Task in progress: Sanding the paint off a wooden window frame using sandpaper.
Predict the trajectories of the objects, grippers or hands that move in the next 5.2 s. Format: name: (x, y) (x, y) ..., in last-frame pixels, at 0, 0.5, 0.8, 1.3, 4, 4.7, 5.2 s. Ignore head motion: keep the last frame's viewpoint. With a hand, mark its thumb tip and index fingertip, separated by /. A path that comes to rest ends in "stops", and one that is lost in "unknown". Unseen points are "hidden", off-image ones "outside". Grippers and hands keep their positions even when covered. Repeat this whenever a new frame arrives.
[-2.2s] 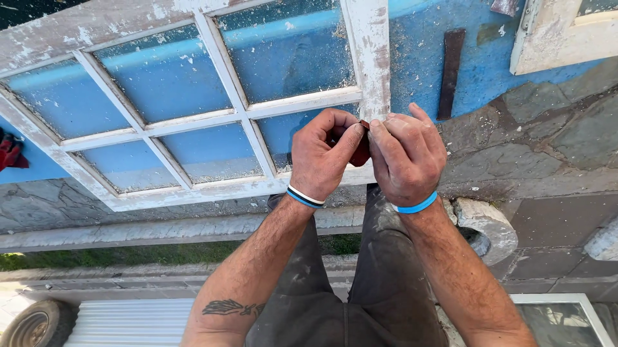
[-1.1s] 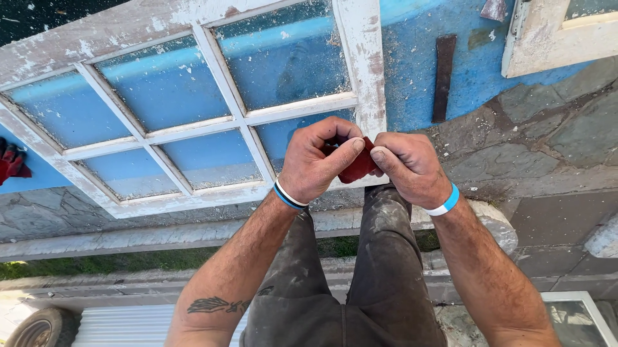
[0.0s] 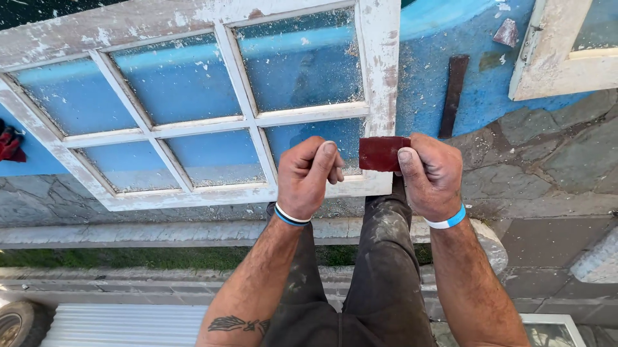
dark red piece of sandpaper: (383, 153) (347, 141) (322, 86) (231, 3) hidden (229, 139) (266, 202)
left hand: (331, 145)/(341, 166) (330, 136)/(331, 146) (309, 100)/(291, 80) (228, 20)/(225, 12) (222, 7)/outside (227, 147)/(230, 137) (266, 208)/(263, 206)
right hand: (405, 147)/(404, 173) (363, 140)/(365, 144) (332, 96)/(334, 91) (333, 56)/(349, 25) (357, 89)/(383, 59) unknown

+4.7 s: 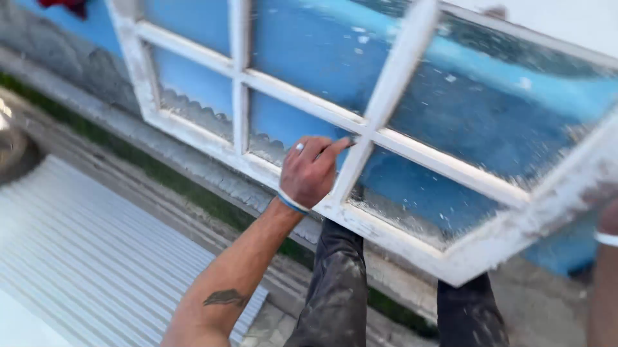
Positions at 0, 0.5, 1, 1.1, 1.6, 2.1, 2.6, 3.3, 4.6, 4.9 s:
dark red piece of sandpaper: (346, 142) (314, 208) (301, 197) (297, 197) (303, 209) (474, 336) outside outside outside (577, 238)
left hand: (337, 148)/(349, 140) (312, 214)/(308, 208) (301, 205)/(295, 199) (301, 204)/(294, 199) (306, 218)/(300, 215) (483, 343)/(476, 336) outside/(614, 313) outside outside/(499, 346) outside

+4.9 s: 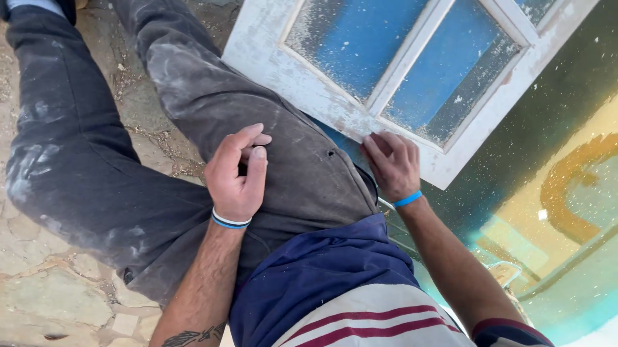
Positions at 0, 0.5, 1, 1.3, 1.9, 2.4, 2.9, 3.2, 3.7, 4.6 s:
dark red piece of sandpaper: (372, 149) hidden hidden hidden (328, 128) (344, 131) (340, 124) (341, 125) (354, 136) (365, 135)
left hand: (259, 144)/(263, 127) (248, 144)/(251, 127) (252, 139)/(255, 122) (254, 143)/(252, 123) (247, 137)/(251, 120) (245, 138)/(248, 120) (246, 137)/(249, 119) (246, 137)/(249, 119) (245, 136)/(249, 119) (353, 143)/(345, 142)
right hand: (369, 153)/(367, 137) (369, 164)/(361, 149) (378, 164)/(376, 139) (325, 120)/(311, 94) (331, 131)/(321, 120) (346, 142)/(338, 130) (341, 141)/(332, 122) (342, 134)/(336, 118) (352, 144)/(348, 130) (362, 142)/(370, 137)

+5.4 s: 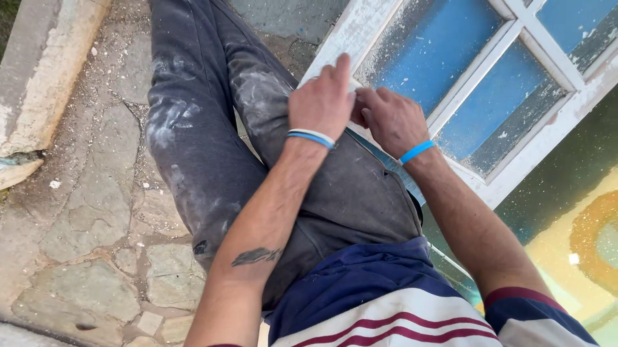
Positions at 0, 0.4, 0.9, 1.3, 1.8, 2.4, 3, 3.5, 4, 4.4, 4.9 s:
dark red piece of sandpaper: (358, 112) (370, 128) (377, 132) (330, 87) (466, 193) (446, 187) (459, 189) (434, 169) (512, 192) (524, 170) (578, 110)
left hand: (344, 90)/(338, 62) (247, 102)/(240, 86) (260, 99)/(256, 80) (265, 97)/(261, 81) (269, 101)/(265, 82) (272, 99)/(272, 84) (276, 100)/(275, 85) (279, 96)/(280, 81) (280, 97)/(282, 82) (286, 94)/(289, 80) (290, 84)/(293, 72)
right hand: (358, 110)/(360, 97) (366, 127)/(366, 110) (369, 129)/(371, 113) (334, 92)/(332, 73) (466, 195)/(468, 180) (450, 186)/(446, 175) (464, 193)/(461, 180) (444, 177)/(443, 161) (523, 201)/(520, 184) (525, 178)/(524, 170) (580, 111)/(575, 106)

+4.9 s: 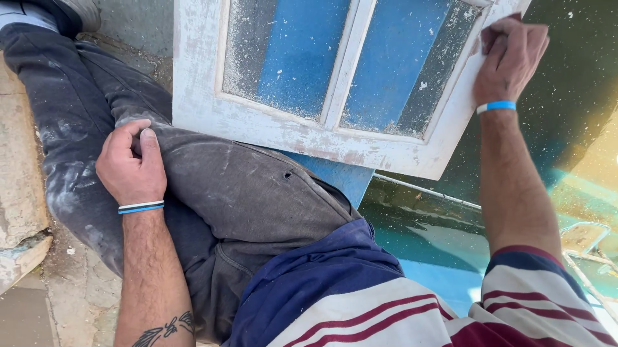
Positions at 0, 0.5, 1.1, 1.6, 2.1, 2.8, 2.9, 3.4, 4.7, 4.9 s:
dark red piece of sandpaper: (500, 32) (478, 105) (459, 131) (457, 132) (456, 128) (453, 131) (461, 115) (457, 124) hidden hidden
left hand: (147, 136)/(146, 124) (147, 132)/(147, 123) (147, 138)/(147, 127) (145, 143)/(145, 131) (145, 146)/(142, 135) (144, 146)/(142, 135) (143, 144)/(142, 134) (139, 147)/(137, 139) (144, 147)/(146, 133) (155, 139)/(157, 126)
right hand: (504, 32)/(494, 29) (477, 110)/(477, 95) (447, 147)/(467, 128) (458, 140)/(468, 146) (443, 150)/(445, 134) (444, 144)/(458, 123) (449, 137)/(459, 125) (440, 137)/(451, 130) (476, 74)/(468, 99) (473, 69)/(461, 92)

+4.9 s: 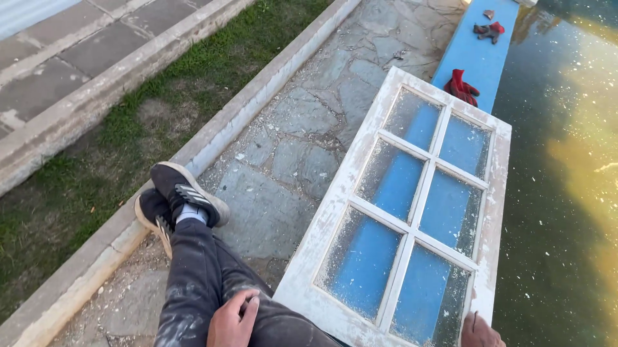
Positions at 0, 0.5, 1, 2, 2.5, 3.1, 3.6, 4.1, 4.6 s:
dark red piece of sandpaper: hidden hidden hidden (474, 267) (490, 281) (478, 313) (477, 310) (412, 292) (257, 289)
white six-pane wooden window frame: (422, 192) (422, 192) (422, 192) (422, 192) (422, 192) (422, 192) (422, 192) (422, 192) (419, 205)
left hand: (254, 304)/(256, 295) (251, 302)/(251, 297) (250, 299)/(251, 292) (460, 298)/(480, 284) (483, 300)/(496, 297) (462, 315)/(472, 321) (467, 317)/(475, 318) (409, 308)/(417, 302) (257, 296)/(258, 284)
right hand: (474, 313)/(470, 331) (477, 312)/(471, 316) (485, 258)/(487, 263) (469, 294)/(469, 292) (527, 313)/(527, 304) (527, 319)/(525, 306) (529, 322)/(523, 305) (522, 312)/(511, 298) (484, 290)/(482, 295)

